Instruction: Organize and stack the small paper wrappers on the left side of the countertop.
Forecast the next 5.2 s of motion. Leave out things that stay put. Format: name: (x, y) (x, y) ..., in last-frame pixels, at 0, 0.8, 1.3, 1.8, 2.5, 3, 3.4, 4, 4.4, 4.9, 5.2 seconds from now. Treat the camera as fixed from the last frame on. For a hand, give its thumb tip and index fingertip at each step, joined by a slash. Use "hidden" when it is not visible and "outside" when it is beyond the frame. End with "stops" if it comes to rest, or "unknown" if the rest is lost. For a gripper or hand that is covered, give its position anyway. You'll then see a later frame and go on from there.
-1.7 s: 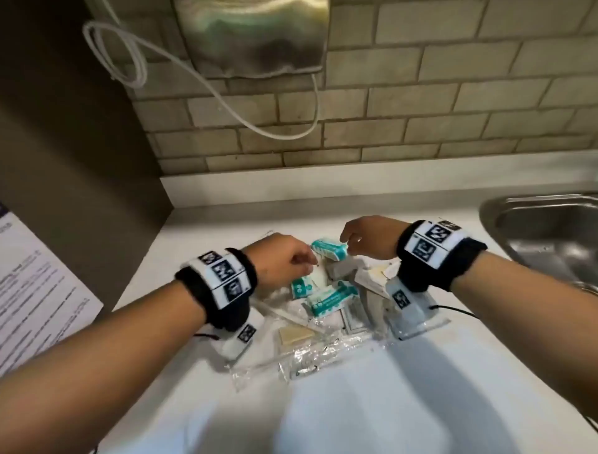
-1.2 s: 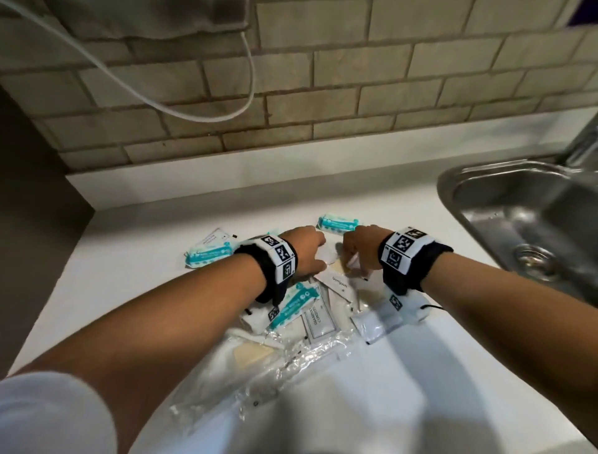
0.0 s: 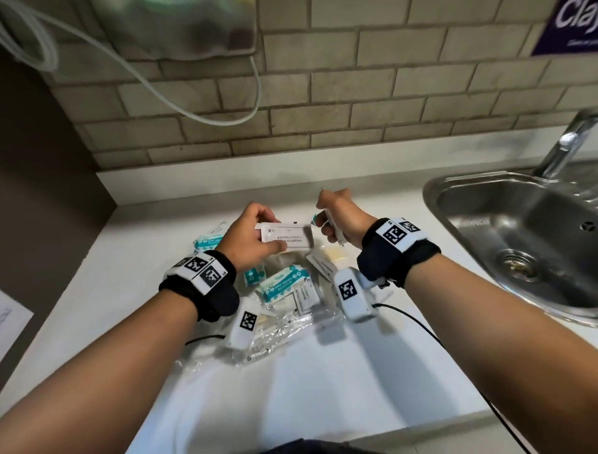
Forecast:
stack of white shampoo sachets: (286, 236) (285, 255) (286, 267) (294, 242) (304, 204) (296, 226) (284, 221) (244, 217) (199, 228) (184, 249) (160, 246)
white shampoo sachet: (329, 226) (318, 239) (312, 234) (316, 224) hidden hidden hidden hidden hidden hidden hidden
white shampoo sachet: (306, 296) (306, 296) (306, 296) (306, 296) (306, 296) (306, 296) (306, 296) (284, 264) (267, 239) (189, 217) (177, 224)
left hand: (284, 246)/(275, 221) (287, 241)/(284, 239) (296, 247)/(297, 234) (283, 242)/(290, 227) (286, 206)/(296, 190) (281, 225)/(292, 211) (266, 222)/(277, 208) (224, 220)/(235, 203) (177, 232)/(189, 215) (162, 239)/(178, 234) (143, 233)/(158, 230)
right hand: (315, 202)/(324, 203) (310, 225)/(313, 225) (303, 220)/(292, 221) (307, 212)/(299, 207) (363, 307)/(349, 290) (348, 299)/(347, 279) (324, 266)/(330, 258) (308, 264)/(316, 263) (262, 255)/(265, 235) (198, 227)/(201, 229) (184, 215)/(190, 225)

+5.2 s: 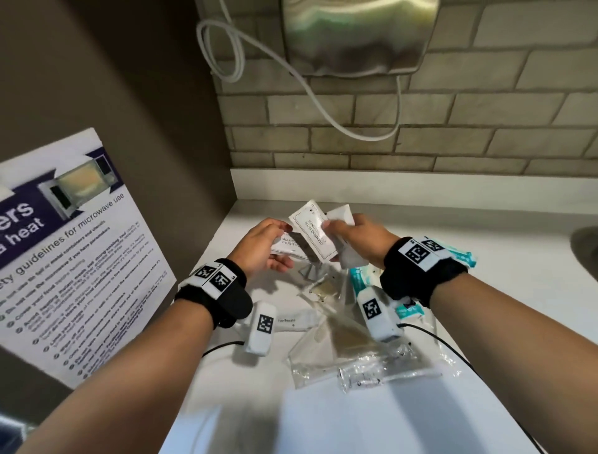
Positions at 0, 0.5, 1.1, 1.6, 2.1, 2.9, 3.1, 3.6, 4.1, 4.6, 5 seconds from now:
stack of white shampoo sachets: (291, 247) (296, 238) (282, 214) (288, 255) (287, 232) (267, 212) (273, 219) (280, 221) (283, 215) (284, 212) (279, 219)
white shampoo sachet: (313, 230) (296, 216) (282, 209) hidden hidden hidden hidden hidden hidden hidden hidden
white toothpaste sachets: (295, 320) (295, 320) (295, 320) (295, 320) (295, 320) (295, 320) (280, 317) (308, 258) (310, 274) stops
left hand: (279, 232)/(292, 231) (294, 215)/(292, 228) (266, 218)/(271, 205) (268, 241)/(289, 234) (280, 234)/(291, 221) (257, 212)/(257, 200) (263, 219)/(263, 207) (271, 220)/(272, 209) (275, 214)/(277, 203) (276, 209)/(278, 198) (268, 217)/(273, 206)
right hand: (321, 222)/(324, 233) (304, 214)/(306, 216) (310, 223)/(323, 222) (304, 225)/(304, 226) (297, 243)/(288, 231) (287, 327)/(282, 296) (289, 323)/(292, 310) (314, 270)/(317, 264) (321, 267)/(308, 263) (332, 229)/(316, 227) (323, 237)/(323, 237)

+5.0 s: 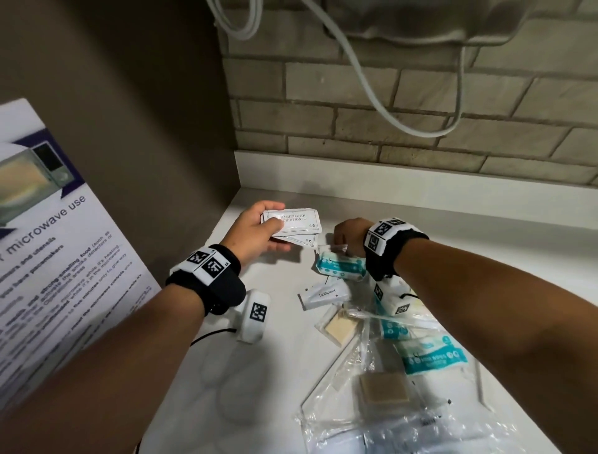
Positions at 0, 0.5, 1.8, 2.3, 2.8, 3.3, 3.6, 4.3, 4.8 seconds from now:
stack of white shampoo sachets: (292, 225) (278, 249) (271, 284) (273, 285) (271, 282) (264, 248) stops
white shampoo sachet: (332, 248) (306, 214) hidden hidden hidden hidden hidden hidden hidden
left hand: (280, 222)/(286, 207) (261, 240)/(273, 227) (264, 295)/(263, 278) (249, 282)/(262, 273) (251, 274)/(263, 263) (250, 242)/(245, 224) (252, 241)/(245, 224) (249, 233)/(243, 224) (334, 304)/(320, 282)
right hand: (341, 245)/(341, 244) (314, 231)/(319, 217) (281, 297)/(289, 279) (288, 293)/(288, 282) (290, 291)/(293, 272) (278, 253)/(283, 255) (278, 251)/(282, 253) (297, 241)/(299, 235) (357, 281)/(342, 254)

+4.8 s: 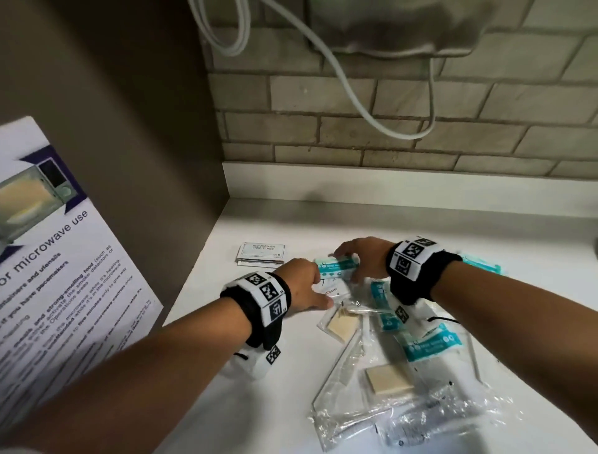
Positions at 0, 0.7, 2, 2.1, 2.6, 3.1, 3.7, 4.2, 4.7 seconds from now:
white toothpaste sachets: (329, 288) (317, 257) (379, 253) (394, 249) (418, 229) (450, 241) (447, 254) (380, 278) (312, 286)
white toothpaste sachet: hidden hidden hidden hidden hidden (495, 329) (457, 295) (418, 261) hidden
left hand: (334, 302)/(318, 283) (314, 260)/(306, 265) (364, 235)/(379, 243) (398, 218)/(398, 237) (414, 203)/(417, 214) (454, 221)/(451, 225) (444, 233)/(446, 240) (392, 255)/(407, 250) (305, 286)/(307, 275)
right hand: (353, 279)/(336, 254) (353, 261)/(345, 238) (394, 269)/(385, 230) (404, 267)/(416, 254) (419, 264)/(416, 219) (454, 278)/(448, 235) (480, 325)/(491, 317) (418, 281)/(417, 257) (307, 302)/(312, 257)

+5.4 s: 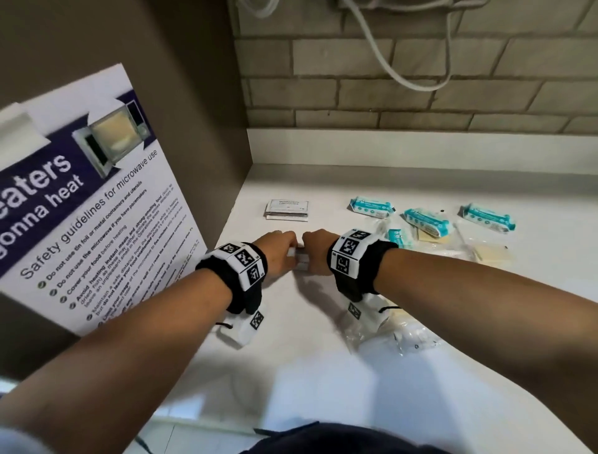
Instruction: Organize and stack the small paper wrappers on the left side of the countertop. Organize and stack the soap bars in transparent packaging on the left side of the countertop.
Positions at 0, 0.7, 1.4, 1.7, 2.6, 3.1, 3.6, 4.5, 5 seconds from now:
white toothpaste sachets: (300, 256) (299, 249) (291, 246) (284, 242) (283, 237) (283, 235) (283, 231) (275, 233) (275, 233)
left hand: (297, 259)/(293, 248) (285, 248)/(284, 245) (270, 235)/(274, 231) (264, 235)/(267, 228) (274, 252)/(276, 233) (270, 249)/(276, 232) (266, 245)/(270, 235) (370, 254)/(346, 248) (369, 252)/(360, 244)
right hand: (300, 263)/(308, 253) (311, 254)/(314, 249) (312, 246)/(310, 242) (302, 241)/(302, 244) (289, 252)/(296, 244) (286, 249)/(294, 238) (290, 245)/(295, 233) (418, 227)/(431, 219) (433, 221)/(426, 204)

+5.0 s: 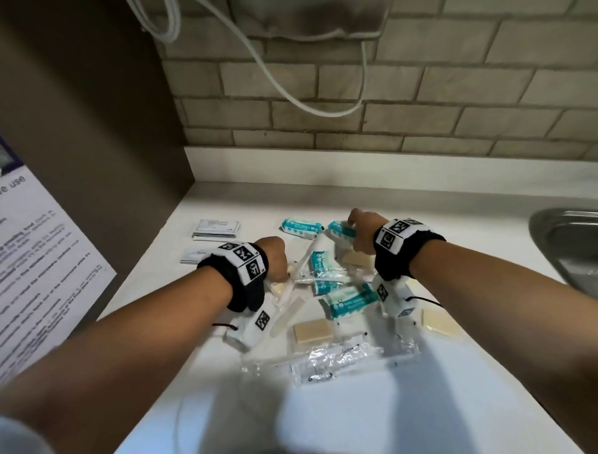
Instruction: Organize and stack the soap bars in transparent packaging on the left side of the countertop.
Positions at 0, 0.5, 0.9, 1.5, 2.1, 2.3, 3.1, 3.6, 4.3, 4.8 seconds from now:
soap bar in clear wrapper: (279, 286) (311, 240) (323, 264) (343, 271) (364, 278) (393, 268) (402, 218) (383, 222) (265, 248) (198, 305)
soap bar in clear wrapper: (440, 322) (440, 322) (440, 322) (440, 322) (440, 322) (425, 302) hidden hidden hidden hidden
soap bar in clear wrapper: hidden hidden hidden hidden (423, 287) (423, 287) (411, 275) (423, 274) hidden hidden
left hand: (285, 276)/(280, 267) (315, 227)/(317, 225) (322, 263)/(332, 250) (321, 338)/(309, 302) (360, 288)/(353, 276) (396, 275)/(392, 260) (403, 223)/(404, 212) (376, 221)/(384, 213) (272, 260)/(274, 243) (194, 318)/(196, 289)
right hand: (357, 243)/(353, 225) (360, 237)/(360, 218) (353, 274)/(352, 249) (367, 247)/(367, 235) (426, 308)/(437, 307) (429, 326)/(426, 293) (432, 305)/(404, 255) (436, 290)/(436, 263) (270, 283)/(284, 225) (211, 320)/(217, 290)

